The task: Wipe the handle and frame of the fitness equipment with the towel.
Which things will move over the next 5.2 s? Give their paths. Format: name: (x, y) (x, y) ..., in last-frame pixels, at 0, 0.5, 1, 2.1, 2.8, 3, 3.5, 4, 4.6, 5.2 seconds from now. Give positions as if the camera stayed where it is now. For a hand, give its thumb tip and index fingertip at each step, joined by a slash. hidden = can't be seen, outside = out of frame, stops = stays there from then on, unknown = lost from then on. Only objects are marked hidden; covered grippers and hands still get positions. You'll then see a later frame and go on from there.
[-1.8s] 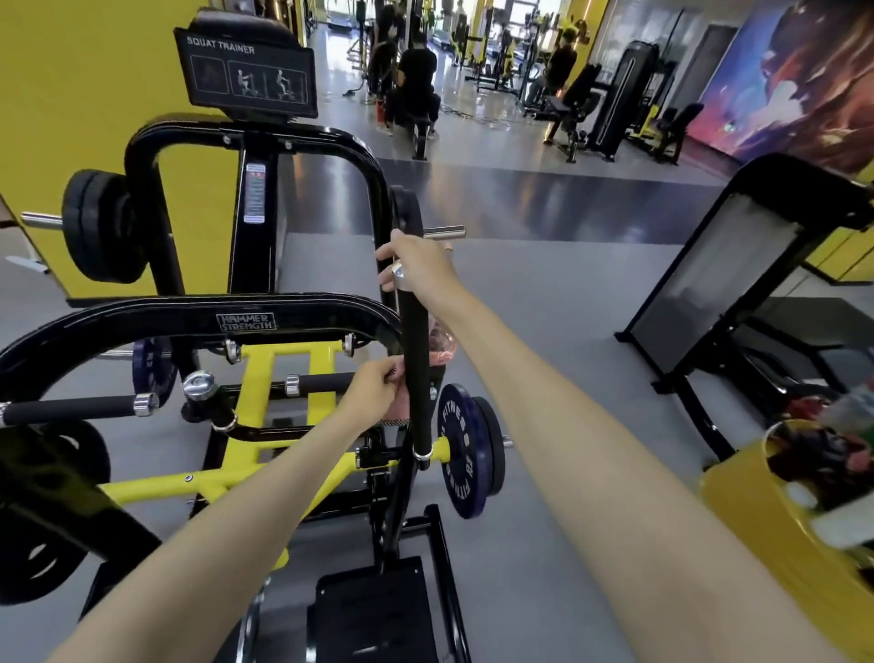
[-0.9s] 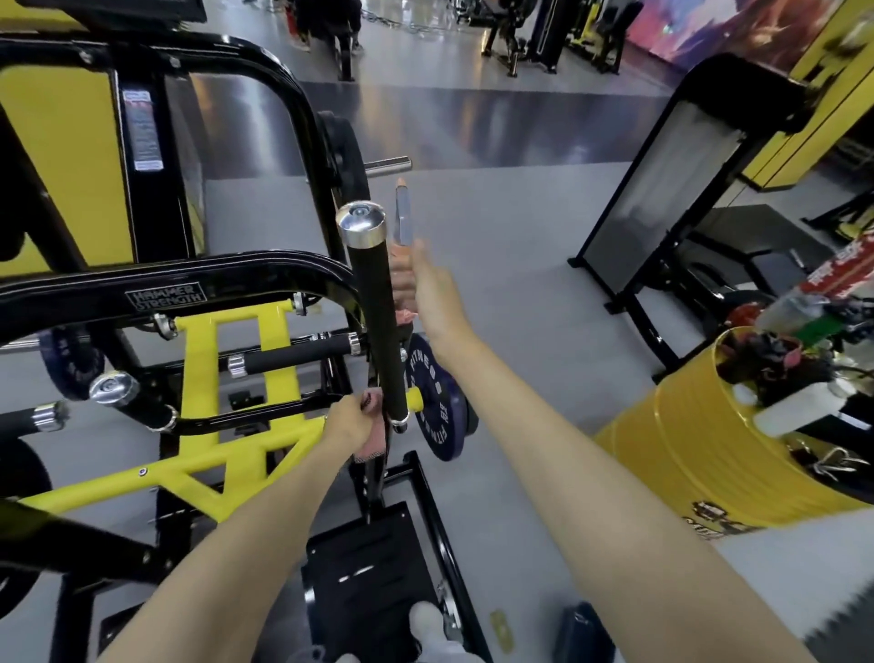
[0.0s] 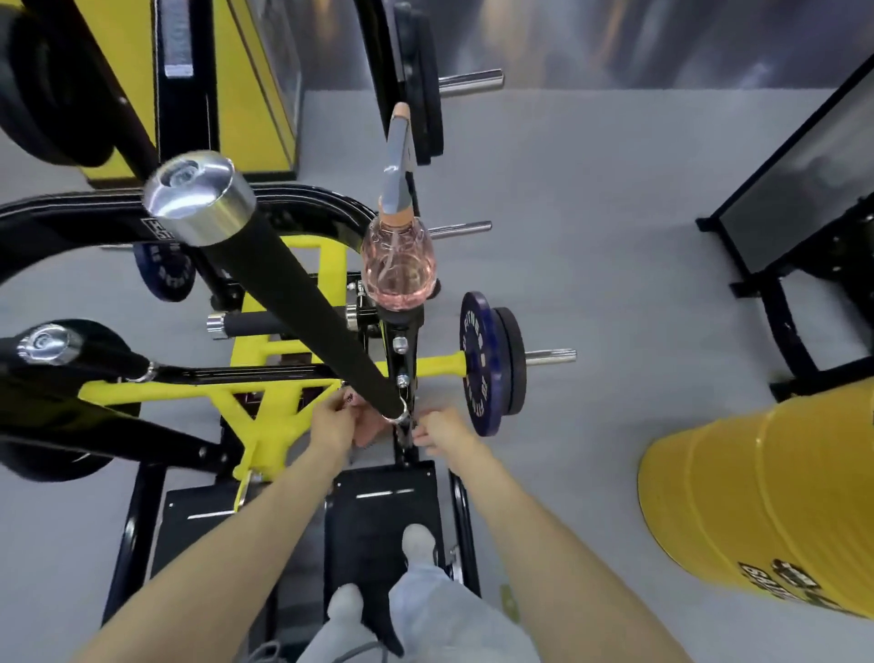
pink towel: (369, 421) (386, 409) (399, 399) (413, 401) (400, 429) (383, 424) (381, 427) (369, 429) (428, 442) (405, 458)
right hand: (428, 422)/(411, 423) (419, 416)/(407, 421) (421, 419)/(415, 405) (438, 413)/(432, 413) (428, 422)/(419, 428) (412, 424)/(406, 424) (430, 428)/(415, 409) (437, 425)/(418, 414) (436, 432)/(446, 428) (412, 430)/(413, 449)

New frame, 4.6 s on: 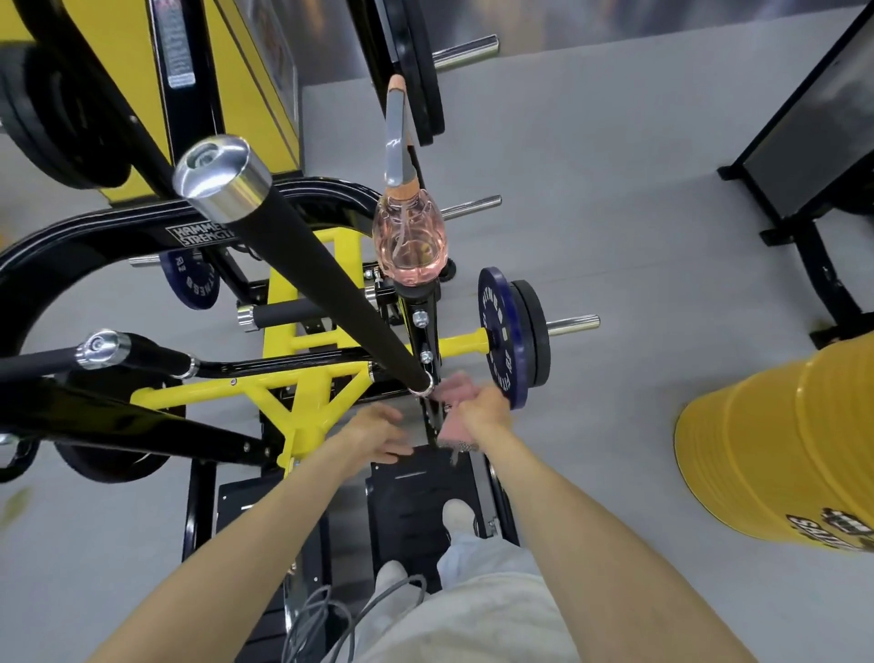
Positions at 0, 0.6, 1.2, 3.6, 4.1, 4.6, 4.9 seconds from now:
pink towel: (456, 413) (436, 429) (357, 422) hidden (313, 327) (284, 427) (347, 411)
pink spray bottle: (408, 228) (408, 228) (408, 228) hidden (316, 258) (269, 367) (294, 400)
left hand: (401, 435)/(403, 421) (397, 415)/(409, 412) (354, 389)/(372, 400) unknown
right hand: (463, 402)/(472, 398) (440, 402)/(442, 420) (359, 415)/(357, 402) unknown

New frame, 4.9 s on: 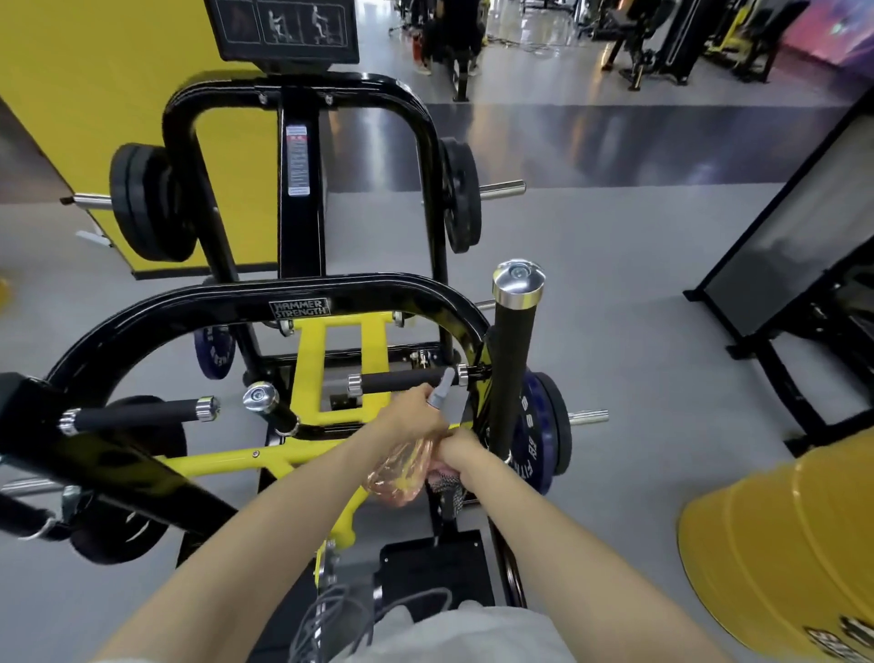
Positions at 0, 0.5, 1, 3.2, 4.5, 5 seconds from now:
pink towel: (442, 474) (425, 459) (396, 453) (436, 403) (379, 370) (365, 406)
pink spray bottle: (406, 459) (378, 479) (342, 499) (511, 331) stops
left hand: (447, 424)/(437, 413) (412, 435)/(406, 419) (372, 451)/(364, 436) (494, 338)/(463, 293) (372, 374)/(380, 376) (355, 371)/(377, 379)
right hand: (436, 451)/(431, 450) (403, 454)/(413, 444) (400, 446)/(404, 435) (442, 393)/(441, 386) (401, 386)/(391, 375) (390, 381)/(399, 375)

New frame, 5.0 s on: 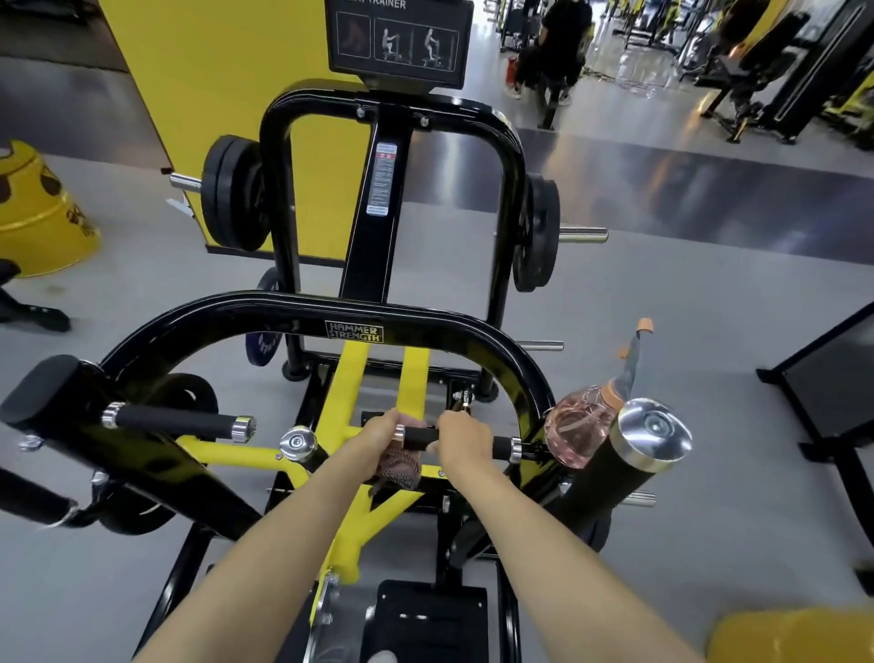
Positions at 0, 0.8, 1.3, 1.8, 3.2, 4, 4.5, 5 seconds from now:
pink towel: (402, 459) (394, 445) (398, 442) (411, 427) (432, 440) (448, 459) (484, 465) (495, 470)
left hand: (398, 418)/(420, 433) (387, 421)/(409, 414) (393, 424)/(412, 412) (404, 438)/(409, 428) (406, 457)/(432, 443) (438, 478)/(436, 445) (491, 469)/(480, 444) (520, 483)/(501, 472)
right hand: (435, 440)/(445, 435) (431, 441)/(444, 437) (428, 445)/(445, 439) (429, 441)/(449, 423) (490, 498)/(532, 449) (516, 463)/(512, 455) unknown

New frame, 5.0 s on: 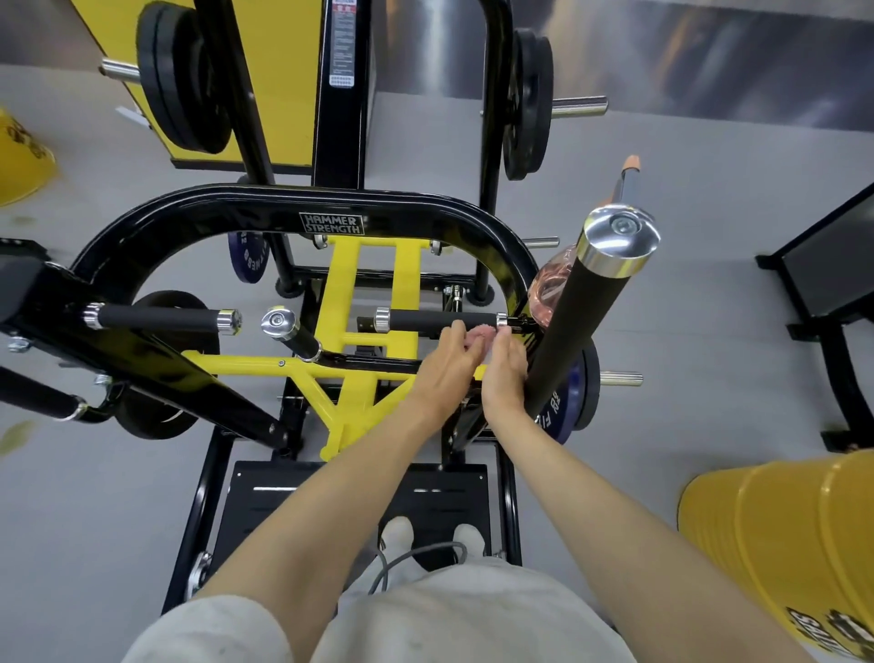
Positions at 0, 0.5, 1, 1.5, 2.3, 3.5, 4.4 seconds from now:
pink towel: (479, 340) (392, 293) (501, 307) (419, 304) (493, 303) (362, 324) (445, 358)
left hand: (503, 348)/(486, 343) (395, 298)/(389, 297) (486, 303)/(495, 319) (427, 305)/(421, 318) (493, 301)/(496, 308) (383, 327)/(394, 330) (431, 357)/(451, 336)
right hand: (505, 328)/(478, 336) (488, 330)/(506, 312) (504, 341)/(507, 327) (491, 351)/(509, 311) (496, 352)/(509, 331) (497, 354)/(510, 326) (488, 362)/(512, 319)

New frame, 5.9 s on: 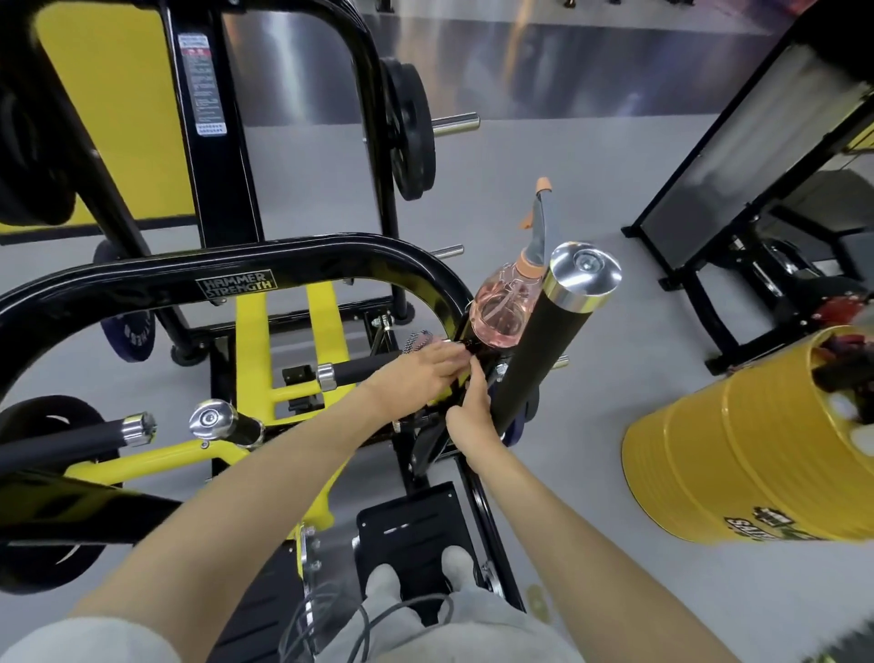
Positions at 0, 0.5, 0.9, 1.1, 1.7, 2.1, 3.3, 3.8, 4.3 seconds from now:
pink towel: (426, 346) (450, 373) (448, 383) (443, 391) (450, 387) hidden (416, 382) (431, 388) (404, 394)
pink spray bottle: (507, 299) (507, 299) (507, 299) (507, 299) (507, 299) (507, 299) (507, 299) (473, 305) (442, 311)
left hand: (427, 388)/(451, 377) (450, 351)/(462, 356) (443, 375)/(458, 366) (442, 391)/(453, 379) (448, 388)/(461, 373) (446, 350)/(462, 347) (511, 312)/(484, 260) unknown
right hand: (450, 414)/(471, 349) (453, 406)/(471, 370) (444, 412)/(472, 365) (445, 420)/(468, 366) (441, 409)/(464, 370) (442, 411)/(448, 379) (416, 370)/(411, 369) (423, 368)/(422, 357) (413, 378)/(409, 374)

